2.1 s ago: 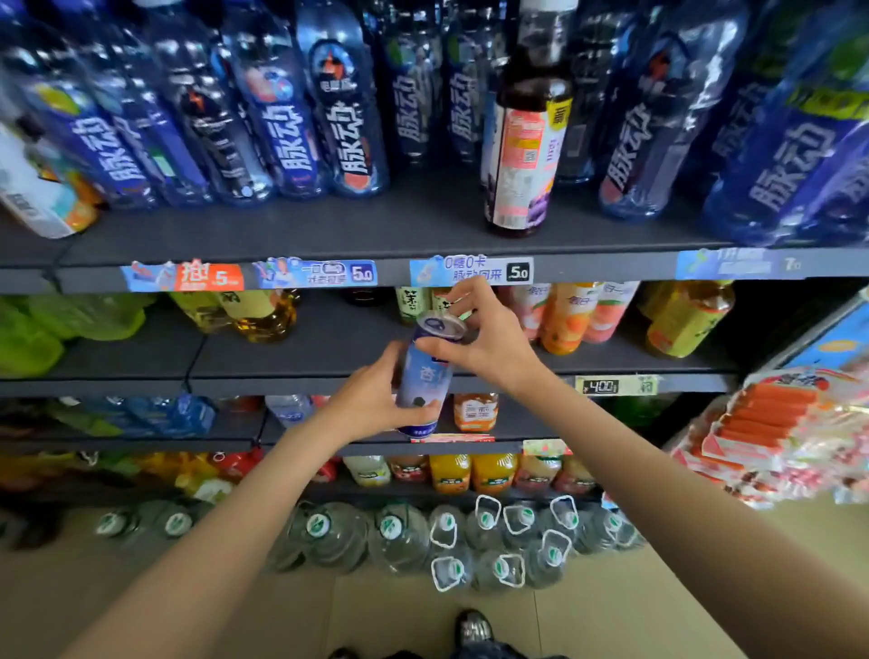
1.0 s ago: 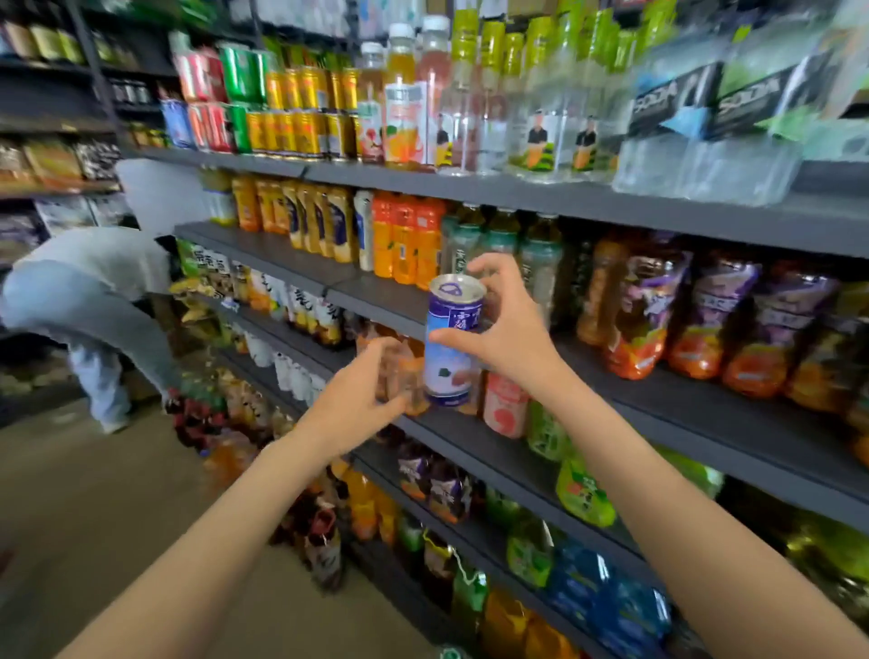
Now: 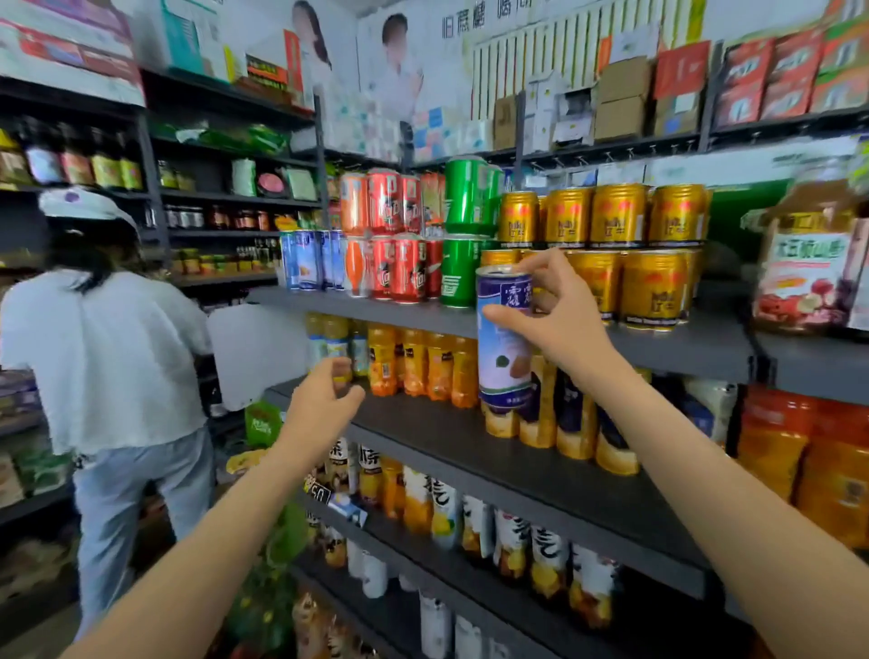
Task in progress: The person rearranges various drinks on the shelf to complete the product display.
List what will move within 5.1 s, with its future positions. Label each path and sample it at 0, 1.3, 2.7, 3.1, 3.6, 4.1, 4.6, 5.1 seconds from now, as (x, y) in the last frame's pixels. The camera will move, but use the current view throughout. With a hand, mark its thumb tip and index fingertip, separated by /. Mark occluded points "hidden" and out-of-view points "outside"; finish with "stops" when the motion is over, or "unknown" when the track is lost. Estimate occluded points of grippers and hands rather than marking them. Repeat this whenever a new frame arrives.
blue-purple almond drink can: (504, 337) (325, 260) (314, 263) (314, 263) (314, 263) (314, 263) (316, 262) (323, 262)
left hand: (359, 383)/(351, 357) (297, 282)/(296, 260) (280, 268)/(283, 252) (281, 252)/(290, 247) (287, 257)/(282, 244) (298, 275)/(287, 253) (295, 273)/(287, 267) (291, 279)/(279, 257)
right hand: (484, 306)/(517, 274) (317, 280)/(332, 241) (288, 238)/(296, 225) (290, 237)/(292, 233) (291, 249)/(295, 233) (305, 253)/(310, 216) (307, 277)/(320, 229) (309, 284)/(319, 240)

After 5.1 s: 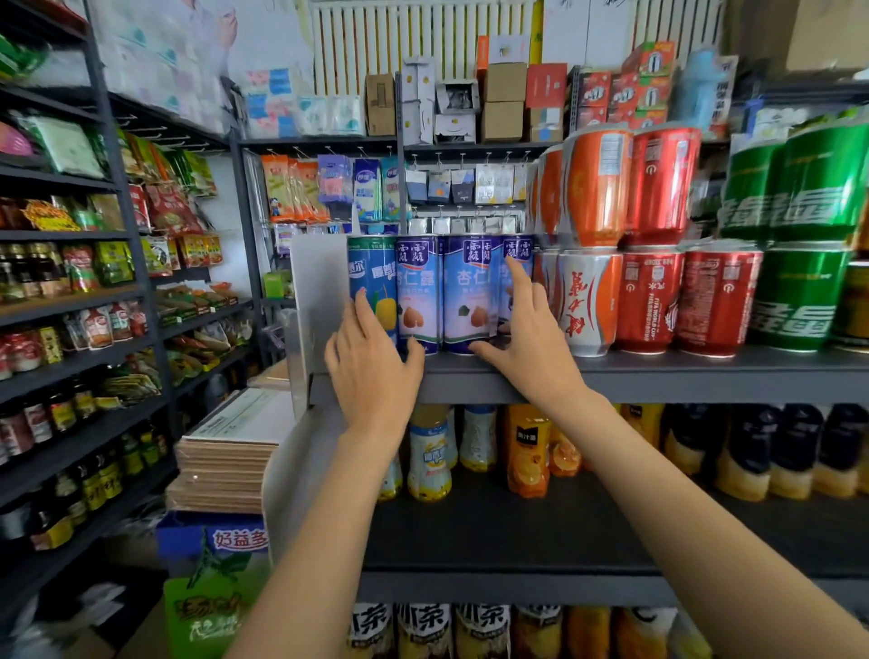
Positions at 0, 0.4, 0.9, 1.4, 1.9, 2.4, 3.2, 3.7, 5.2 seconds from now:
left hand: (409, 334)/(358, 290) (657, 376)/(635, 331) outside outside outside outside outside outside outside
right hand: (471, 341)/(506, 252) (810, 386)/(838, 295) outside outside outside outside outside outside outside

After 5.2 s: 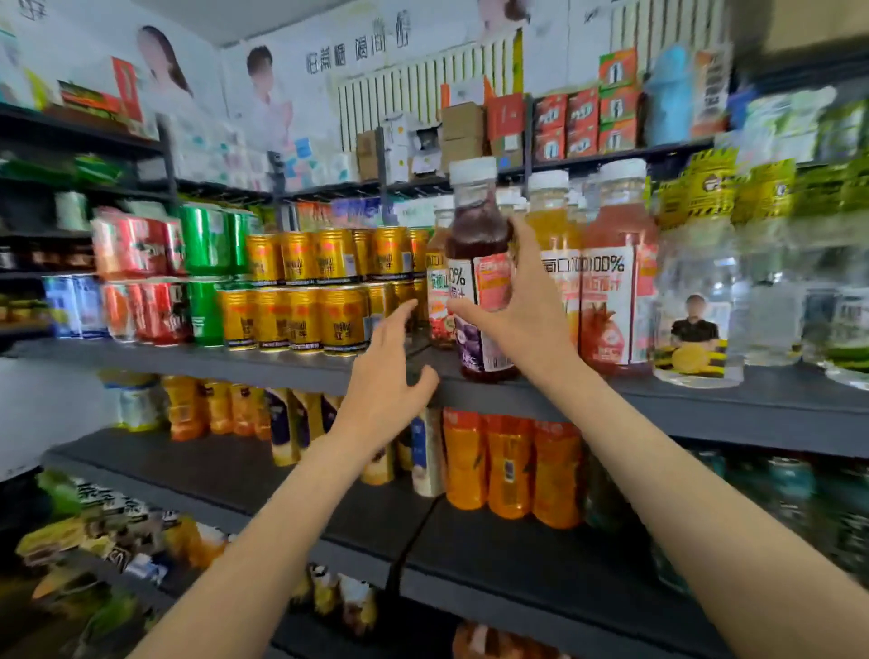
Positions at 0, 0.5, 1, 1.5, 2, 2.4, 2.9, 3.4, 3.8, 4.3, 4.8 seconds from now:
dark grape juice bottle with white cap: (482, 272) (461, 276) (484, 274) stops
left hand: (436, 362)/(421, 291) (484, 350)/(465, 266) (473, 347)/(483, 279) outside unknown
right hand: (444, 296)/(506, 212) (471, 323)/(478, 291) (527, 334)/(533, 299) outside unknown

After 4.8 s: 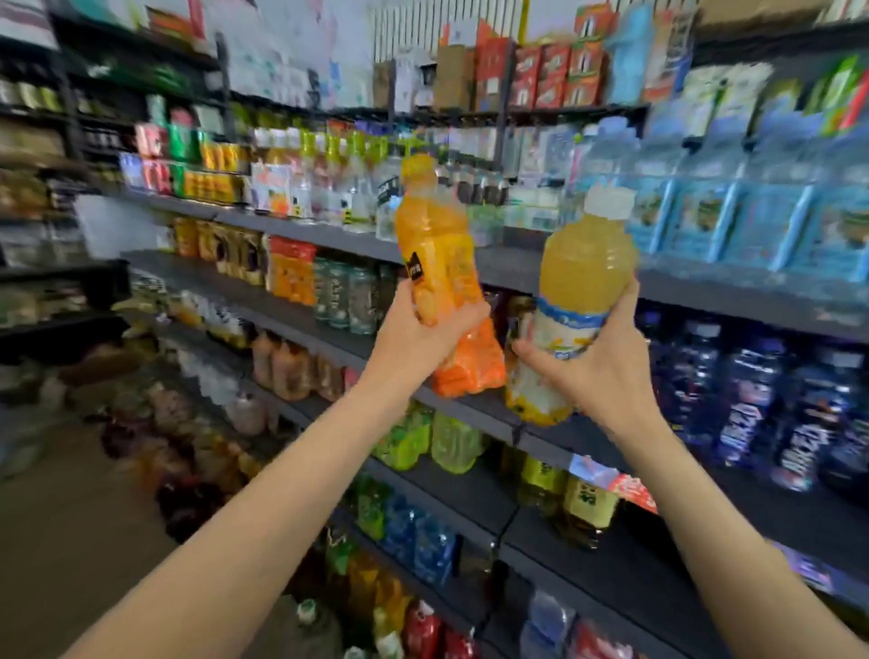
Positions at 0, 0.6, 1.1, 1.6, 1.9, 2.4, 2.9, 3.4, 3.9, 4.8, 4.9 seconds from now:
orange juice bottle with yellow cap: (445, 279) (141, 267) (54, 229) (81, 221) (111, 224) (142, 231) (152, 234) (157, 234) (190, 242) (200, 243) (200, 243)
pale yellow drink bottle with white cap: (573, 306) (248, 279) (157, 243) (161, 236) (175, 241) (181, 243) (184, 242) (191, 244) (191, 244) (191, 244) hidden
left hand: (488, 299)/(454, 277) (162, 279)/(142, 266) (75, 245)/(57, 229) (94, 236)/(81, 220) (116, 239)/(109, 224) (140, 242)/(140, 229) (148, 241)/(153, 231) (145, 247)/(156, 236) (170, 247)/(180, 239) (179, 267)/(188, 256) (182, 276)/(194, 265)
right hand: (515, 338)/(598, 258) (209, 286)/(251, 258) (121, 247)/(155, 227) (138, 243)/(157, 225) (154, 244)/(172, 232) (160, 242)/(179, 234) (164, 244)/(180, 238) (166, 251)/(177, 245) (174, 252)/(191, 244) (183, 277)/(202, 272) (180, 292)/(198, 289)

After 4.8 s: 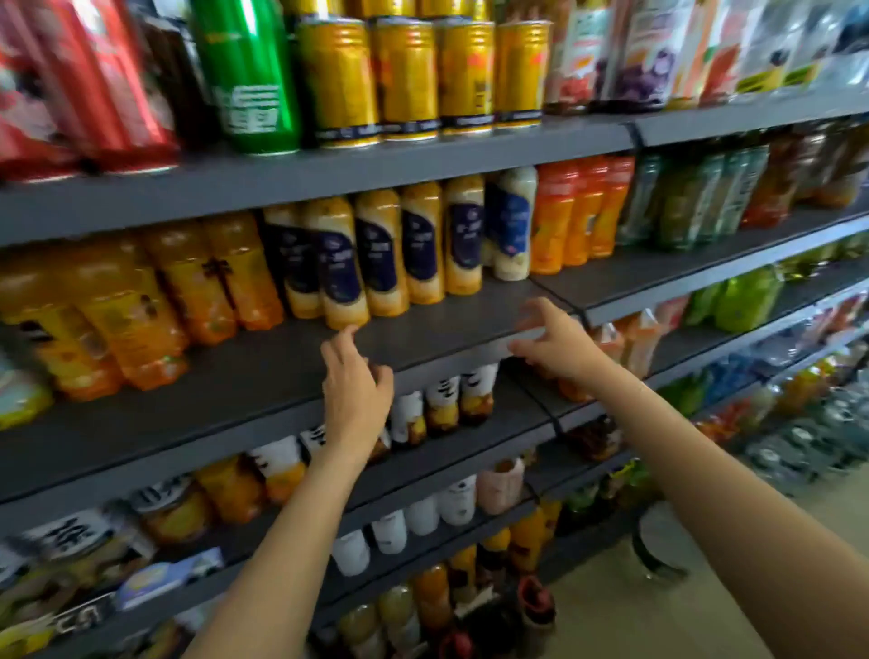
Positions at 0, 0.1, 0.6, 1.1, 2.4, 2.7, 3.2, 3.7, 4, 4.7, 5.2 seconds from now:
left hand: (379, 359)/(356, 322) (494, 345)/(473, 309) (802, 320)/(803, 301) outside outside outside outside outside outside outside outside
right hand: (507, 341)/(520, 304) (618, 344)/(625, 315) outside outside outside outside outside outside outside outside outside

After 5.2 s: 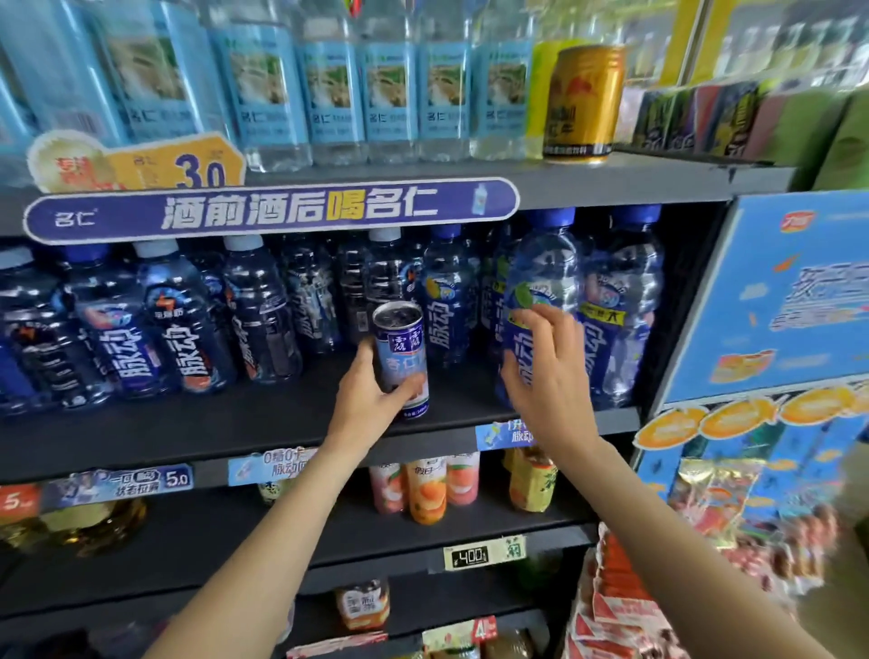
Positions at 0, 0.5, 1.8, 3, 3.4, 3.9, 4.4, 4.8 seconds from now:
blue-purple almond drink can: (402, 360) (438, 353) outside hidden hidden hidden hidden outside
gold Red Bull can: (584, 103) (584, 103) (19, 197) hidden hidden hidden outside outside
left hand: (424, 374)/(392, 340) (458, 376)/(422, 327) outside unknown
right hand: (511, 351)/(517, 312) (569, 294)/(615, 254) outside unknown

